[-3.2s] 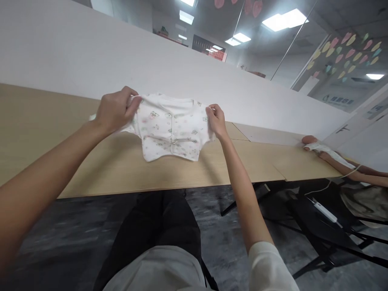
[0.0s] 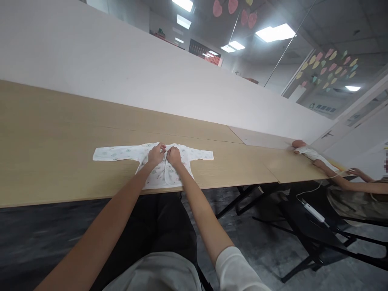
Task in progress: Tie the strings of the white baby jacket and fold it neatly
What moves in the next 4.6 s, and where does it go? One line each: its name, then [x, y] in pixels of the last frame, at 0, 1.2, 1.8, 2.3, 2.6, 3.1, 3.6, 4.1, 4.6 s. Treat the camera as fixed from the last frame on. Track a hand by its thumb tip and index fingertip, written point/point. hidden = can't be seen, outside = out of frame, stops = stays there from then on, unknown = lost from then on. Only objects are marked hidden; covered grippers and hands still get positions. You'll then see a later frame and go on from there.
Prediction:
left hand: [164, 151]/[167, 148] [166, 151]/[166, 148] [165, 151]/[166, 148] [166, 155]/[166, 156] [166, 159]/[165, 159] [167, 158]/[165, 160] [166, 159]/[166, 159] [167, 159]/[167, 158] [167, 169]/[165, 170]

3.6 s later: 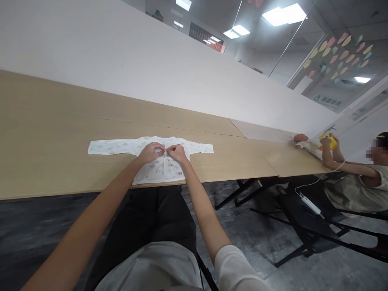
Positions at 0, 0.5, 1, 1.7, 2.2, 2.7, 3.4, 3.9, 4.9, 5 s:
left hand: [164, 152]/[165, 152] [166, 152]/[166, 151] [166, 162]/[164, 164] [166, 161]/[165, 164] [165, 157]/[166, 157] [162, 144]/[166, 142] stops
right hand: [167, 151]/[165, 152] [170, 150]/[169, 150] [168, 163]/[165, 162] [169, 162]/[166, 162] [173, 160]/[170, 156] [165, 144]/[166, 146] [165, 145]/[165, 143] [169, 144]/[167, 141] stops

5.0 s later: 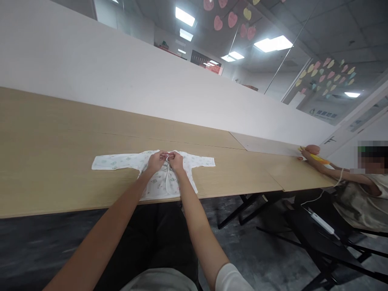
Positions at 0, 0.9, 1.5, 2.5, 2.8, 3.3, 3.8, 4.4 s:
left hand: [164, 158]/[169, 155] [164, 157]/[168, 154] [163, 161]/[164, 161] [168, 166]/[168, 166] stops
right hand: [171, 158]/[167, 155] [170, 159]/[168, 156] [171, 161]/[165, 160] [173, 165]/[169, 161] [172, 165]/[170, 160] [170, 167]/[168, 164] [170, 167]/[169, 163] [172, 167]/[167, 167]

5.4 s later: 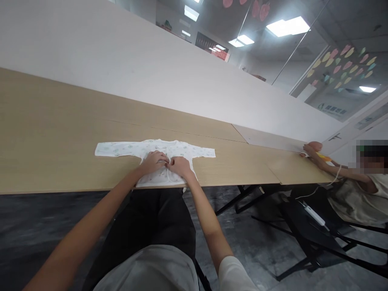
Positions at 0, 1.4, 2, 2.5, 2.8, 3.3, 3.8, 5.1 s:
left hand: [165, 161]/[168, 163] [170, 164]/[169, 166] [170, 163]/[169, 165] [167, 165]/[167, 168] [167, 166]/[167, 168] [166, 162]/[171, 162] [167, 160]/[169, 156] [166, 160]/[169, 154]
right hand: [166, 164]/[171, 167] [174, 164]/[170, 161] [172, 165]/[170, 161] [172, 166]/[171, 162] [172, 166]/[172, 161] [173, 166]/[170, 165] [171, 177]/[167, 174] unknown

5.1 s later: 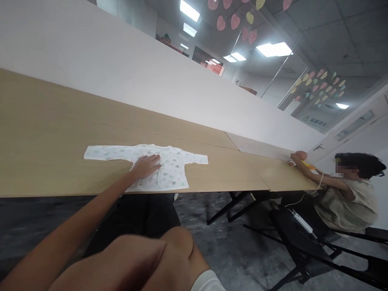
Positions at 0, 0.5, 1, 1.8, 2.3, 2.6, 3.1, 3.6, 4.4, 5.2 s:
white patterned baby jacket: [159, 167] [159, 167] [156, 168] [160, 145] [157, 163] stops
left hand: [159, 165]/[162, 159] [159, 165]/[163, 159] [148, 152]/[151, 152] [137, 121]/[132, 121] [111, 164]/[118, 166] [95, 168]/[107, 161] [96, 169]/[101, 162] [97, 169]/[100, 162] stops

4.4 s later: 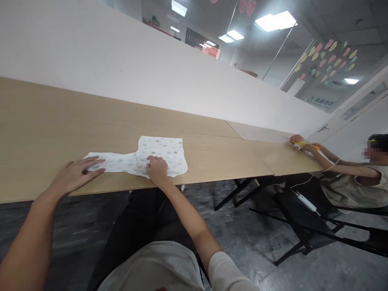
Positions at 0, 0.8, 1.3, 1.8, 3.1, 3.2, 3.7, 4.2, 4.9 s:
left hand: [102, 168]/[103, 161] [104, 168]/[104, 161] [95, 161]/[83, 160] [154, 155]/[153, 141] [140, 161]/[145, 158] [142, 163]/[145, 159] [141, 173]/[144, 166] [142, 178]/[146, 173] unknown
right hand: [150, 164]/[148, 160] [185, 161]/[179, 154] [182, 164]/[179, 157] [164, 140]/[154, 145] [173, 159]/[168, 156] [174, 159]/[169, 157] [185, 164]/[180, 160] [189, 169]/[183, 168] [189, 145]/[186, 150]

